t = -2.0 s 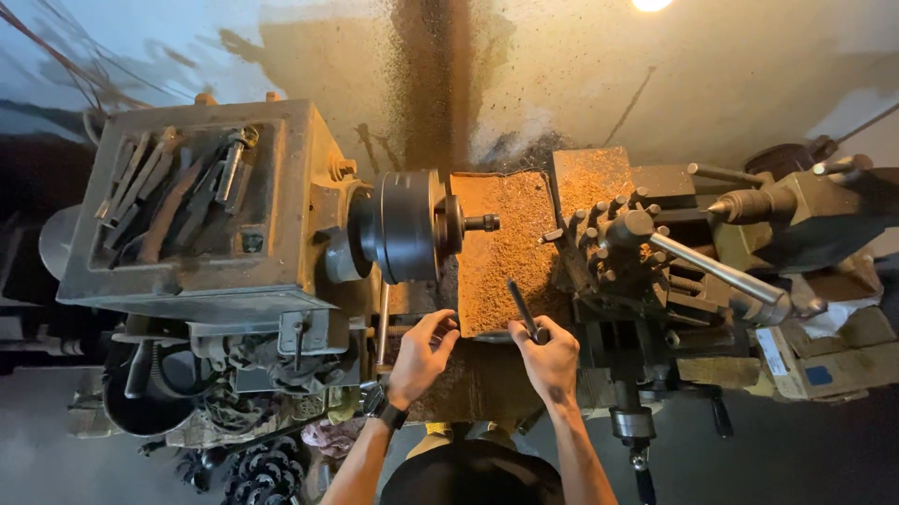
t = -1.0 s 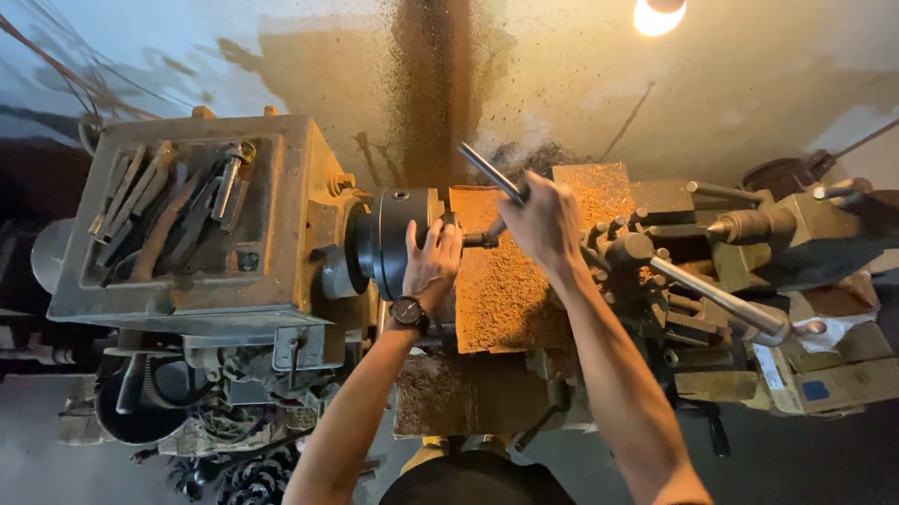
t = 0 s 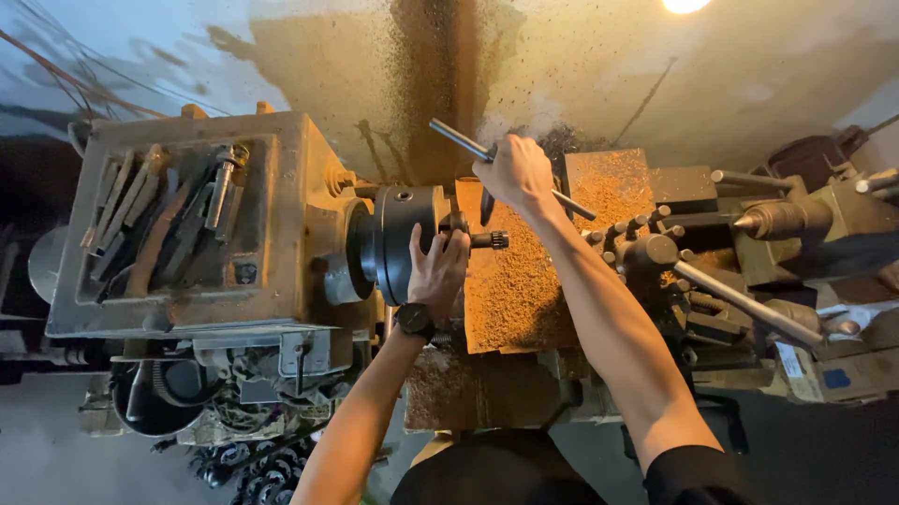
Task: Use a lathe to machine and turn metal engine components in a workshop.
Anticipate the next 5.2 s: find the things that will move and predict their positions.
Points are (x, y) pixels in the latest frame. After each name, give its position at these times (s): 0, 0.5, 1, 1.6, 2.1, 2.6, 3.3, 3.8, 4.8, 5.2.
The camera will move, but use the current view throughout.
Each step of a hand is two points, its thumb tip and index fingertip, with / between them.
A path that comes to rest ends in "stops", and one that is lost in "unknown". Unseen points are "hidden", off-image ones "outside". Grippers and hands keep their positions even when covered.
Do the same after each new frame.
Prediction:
large T-handle chuck key: (500, 164) (510, 303) (524, 358) (533, 367) (531, 370) (534, 369) (536, 247) (497, 181) (496, 174) (511, 181)
left hand: (453, 262)/(460, 235) (453, 325)/(444, 310) (308, 361)/(306, 370) (307, 377)/(295, 357) (445, 366)/(435, 342) (473, 365)/(465, 340) (465, 264)/(456, 221) (454, 256)/(459, 222) stops
right hand: (491, 169)/(501, 178) (491, 296)/(516, 314) (504, 354)/(516, 363) (510, 362)/(520, 373) (510, 364)/(522, 377) (512, 364)/(523, 376) (524, 237)/(532, 260) (493, 180)/(501, 198) (492, 169)/(498, 184) (506, 179)/(505, 190)

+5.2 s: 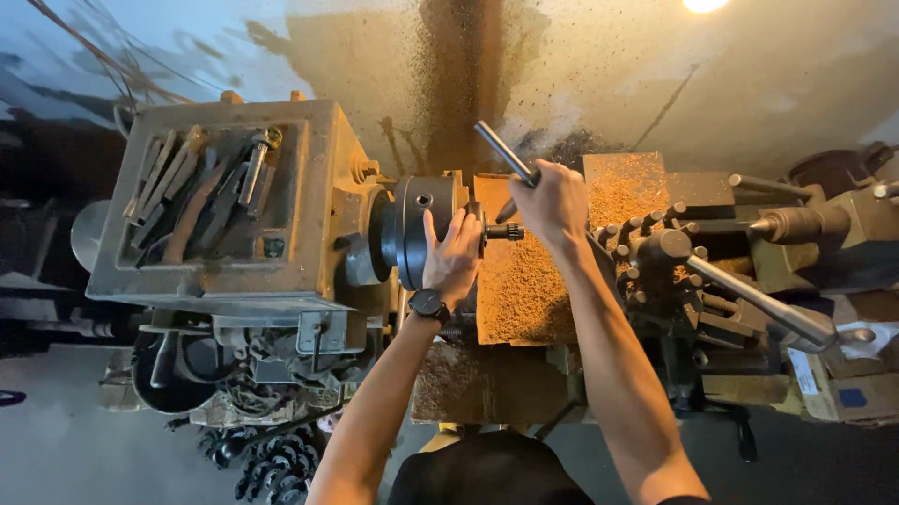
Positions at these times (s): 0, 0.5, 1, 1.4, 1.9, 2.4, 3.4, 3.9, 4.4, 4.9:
large T-handle chuck key: (531, 178) (541, 339) (536, 352) (533, 356) (535, 359) (535, 358) (517, 397) (536, 398) (551, 399) (456, 266)
round black lathe chuck: (426, 231) (430, 237) (430, 237) (430, 237) (430, 237) (430, 237) (441, 243) (432, 245) stops
left hand: (474, 255)/(478, 219) (363, 344)/(336, 336) (333, 335)/(326, 350) (323, 357)/(303, 342) (432, 354)/(428, 342) (442, 361)/(440, 350) (439, 168)/(424, 172) (428, 183)/(422, 184) (411, 198)/(407, 209) (375, 259)/(396, 228)
right hand: (526, 176)/(525, 188) (519, 333)/(531, 346) (515, 346)/(530, 362) (515, 351)/(529, 369) (517, 353)/(533, 371) (515, 352)/(529, 369) (500, 388)/(504, 377) unknown

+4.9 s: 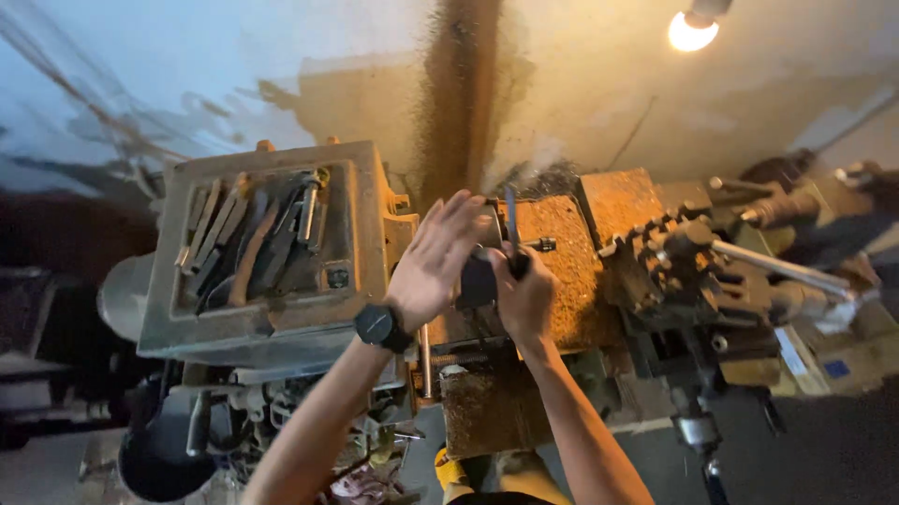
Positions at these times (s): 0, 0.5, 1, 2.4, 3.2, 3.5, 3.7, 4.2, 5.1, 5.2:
large T-handle chuck key: (514, 258) (485, 247) (465, 193) hidden hidden hidden hidden hidden hidden hidden
square tool post with bolts: (664, 267) (664, 267) (664, 267) (664, 267) (682, 242) (663, 254) (669, 250) (690, 259) (662, 253) (662, 253)
long steel locking lever: (780, 268) (780, 268) (780, 268) (780, 268) (780, 268) (780, 268) (780, 268) (755, 178) (737, 248) (737, 248)
left hand: (456, 252)/(481, 217) (489, 281)/(502, 202) (492, 212)/(457, 176) (465, 349)/(456, 350) (658, 248)/(653, 215) (643, 230)/(636, 217) (681, 278)/(669, 258) (791, 305)/(745, 265) (496, 359)/(492, 360) (498, 368)/(493, 366)
right hand: (497, 251)/(508, 246) (535, 304)/(536, 278) (529, 230)/(535, 230) (641, 410)/(640, 404) (894, 309)/outside (854, 176)/(870, 171) (717, 243)/(733, 228) (726, 203)/(707, 195) (735, 415)/(728, 411) (669, 423)/(665, 413)

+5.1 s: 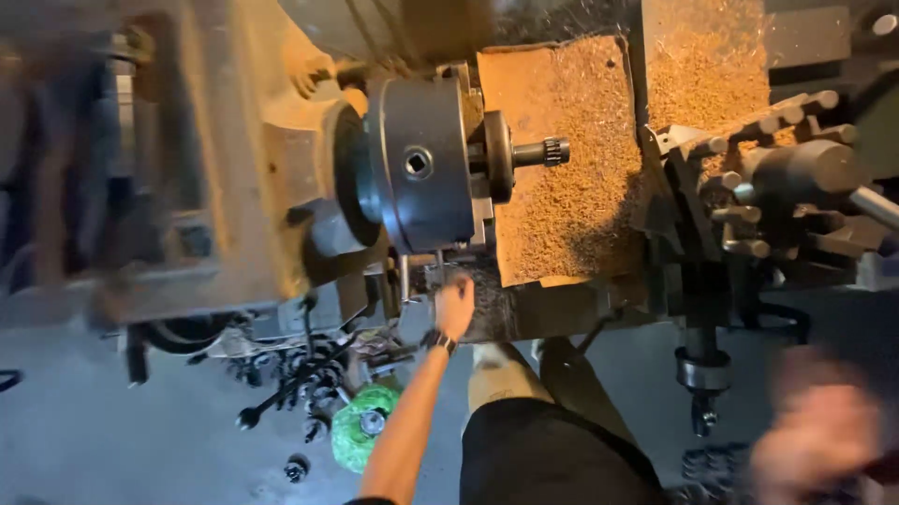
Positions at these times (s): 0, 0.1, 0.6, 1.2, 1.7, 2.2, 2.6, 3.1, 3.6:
slim T-handle wrench: hidden hidden hidden (548, 328) (802, 156) (767, 99) (812, 130) (778, 136) (756, 156)
left hand: (473, 287)/(469, 284) (479, 284)/(475, 280) (481, 287)/(476, 280) (561, 291)/(543, 310) (827, 169)/(876, 67) (840, 403)/(789, 326) (578, 364)/(571, 344) (657, 277)/(676, 245) (734, 178)/(707, 109)
right hand: (748, 437)/(741, 429) (658, 428)/(657, 413) (543, 415)/(542, 394) (615, 416)/(608, 397) (841, 373)/outside (757, 48)/(739, 56) (857, 101)/outside (756, 160)/(787, 150) (798, 176)/(786, 188)

